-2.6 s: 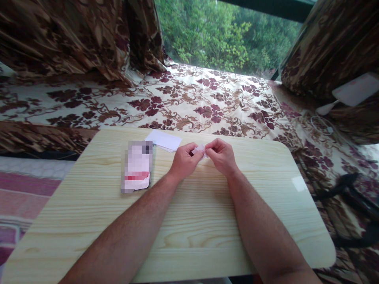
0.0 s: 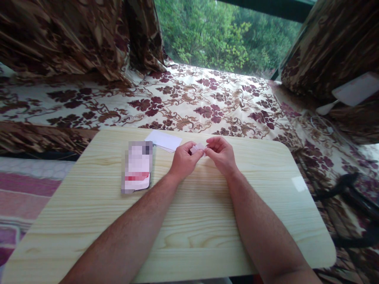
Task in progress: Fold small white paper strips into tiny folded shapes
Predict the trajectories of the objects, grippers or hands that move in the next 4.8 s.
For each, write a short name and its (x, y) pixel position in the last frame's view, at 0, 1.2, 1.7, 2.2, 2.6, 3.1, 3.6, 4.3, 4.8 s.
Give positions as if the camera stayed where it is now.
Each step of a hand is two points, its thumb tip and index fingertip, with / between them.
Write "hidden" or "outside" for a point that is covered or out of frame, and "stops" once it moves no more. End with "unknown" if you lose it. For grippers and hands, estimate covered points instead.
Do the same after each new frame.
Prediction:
left hand: (204, 151)/(201, 153) (203, 151)/(200, 155) (204, 152)/(202, 155) (204, 151)/(202, 154) (207, 151)/(203, 155) (203, 150)/(201, 151) (200, 146)/(196, 145) (199, 150)/(198, 141) (201, 148)/(200, 144)

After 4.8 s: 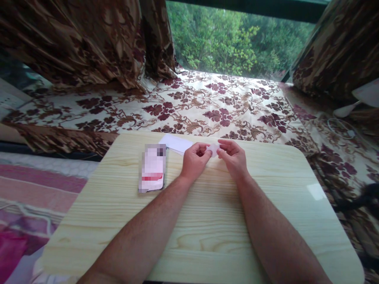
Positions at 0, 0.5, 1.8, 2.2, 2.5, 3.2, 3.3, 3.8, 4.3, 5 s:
small folded white paper: (214, 149) (211, 150) (213, 155) (213, 156) (213, 156) (213, 155) (213, 155) (212, 154) (211, 156) (211, 156)
right hand: (217, 149)/(218, 142) (216, 152)/(216, 147) (215, 153)/(214, 151) (216, 153)/(214, 150) (216, 154)/(214, 150) (215, 152)/(214, 148) (215, 153)/(214, 148) (214, 154)/(212, 150) (213, 155)/(212, 150) (214, 155)/(214, 153)

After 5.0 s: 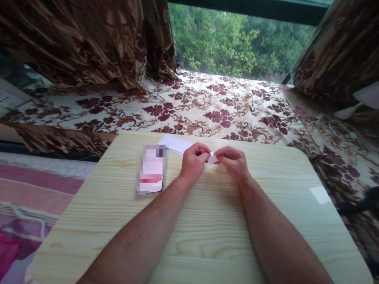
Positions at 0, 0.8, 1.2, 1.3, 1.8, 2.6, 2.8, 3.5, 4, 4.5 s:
left hand: (208, 155)/(210, 153) (213, 152)/(208, 144) (213, 152)/(209, 144) (213, 152)/(209, 144) (213, 152)/(209, 146) stops
right hand: (216, 156)/(215, 155) (216, 154)/(217, 143) (216, 152)/(215, 151) (216, 153)/(215, 152) (216, 152)/(215, 153) (215, 153)/(215, 154) stops

